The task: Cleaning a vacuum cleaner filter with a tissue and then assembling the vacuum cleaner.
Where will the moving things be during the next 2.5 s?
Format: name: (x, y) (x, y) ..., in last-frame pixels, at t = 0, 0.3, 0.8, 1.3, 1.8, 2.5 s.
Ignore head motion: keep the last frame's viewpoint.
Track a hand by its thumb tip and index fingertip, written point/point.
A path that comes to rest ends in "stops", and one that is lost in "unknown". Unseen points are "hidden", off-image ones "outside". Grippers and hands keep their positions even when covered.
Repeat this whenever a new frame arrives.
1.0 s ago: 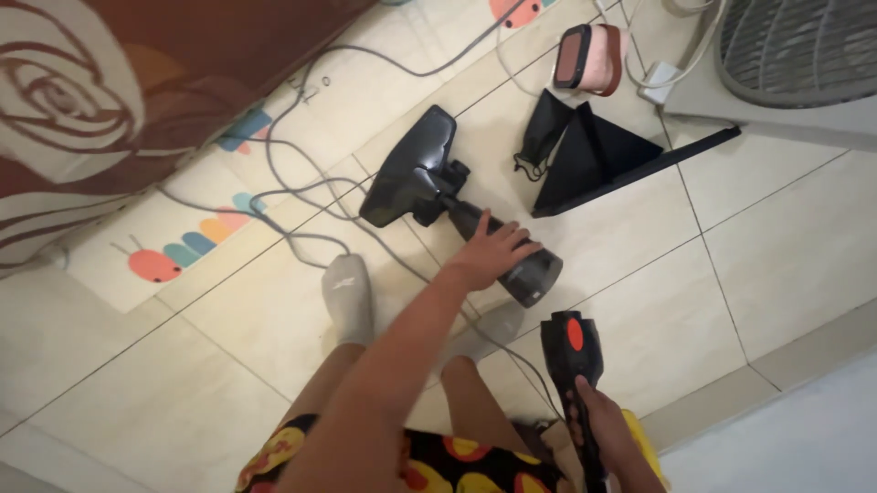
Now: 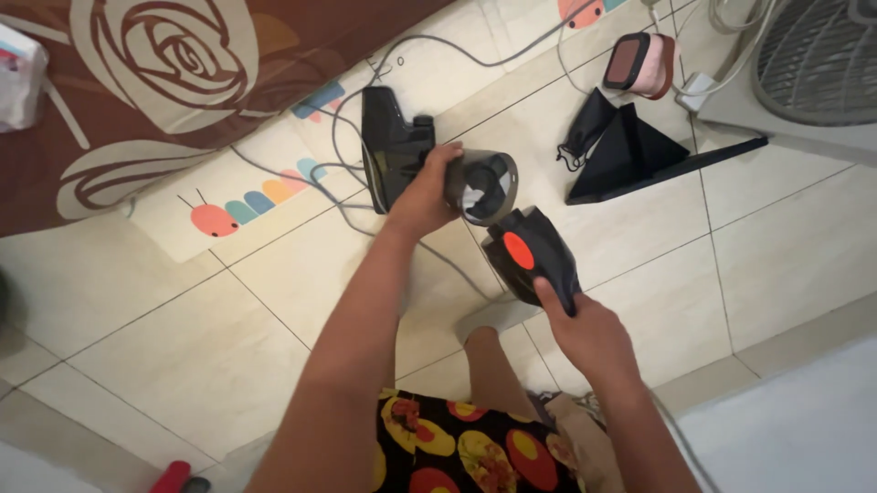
vacuum dust cup with black floor head: (436, 164) (417, 168) (415, 163) (425, 156) (421, 160) (432, 168)
black vacuum motor body with red button and metal pole: (539, 266) (561, 263) (556, 254) (547, 240) (552, 227) (564, 231)
left hand: (464, 208)/(455, 147) (457, 208)/(471, 164) (452, 213)/(487, 175) (469, 201)/(499, 168) (472, 210)/(502, 168) (497, 220)/(505, 168)
right hand: (545, 282)/(559, 320) (544, 274)/(577, 313) (541, 268)/(579, 287) (520, 250)/(570, 263) (525, 231)/(578, 248) (508, 234)/(577, 236)

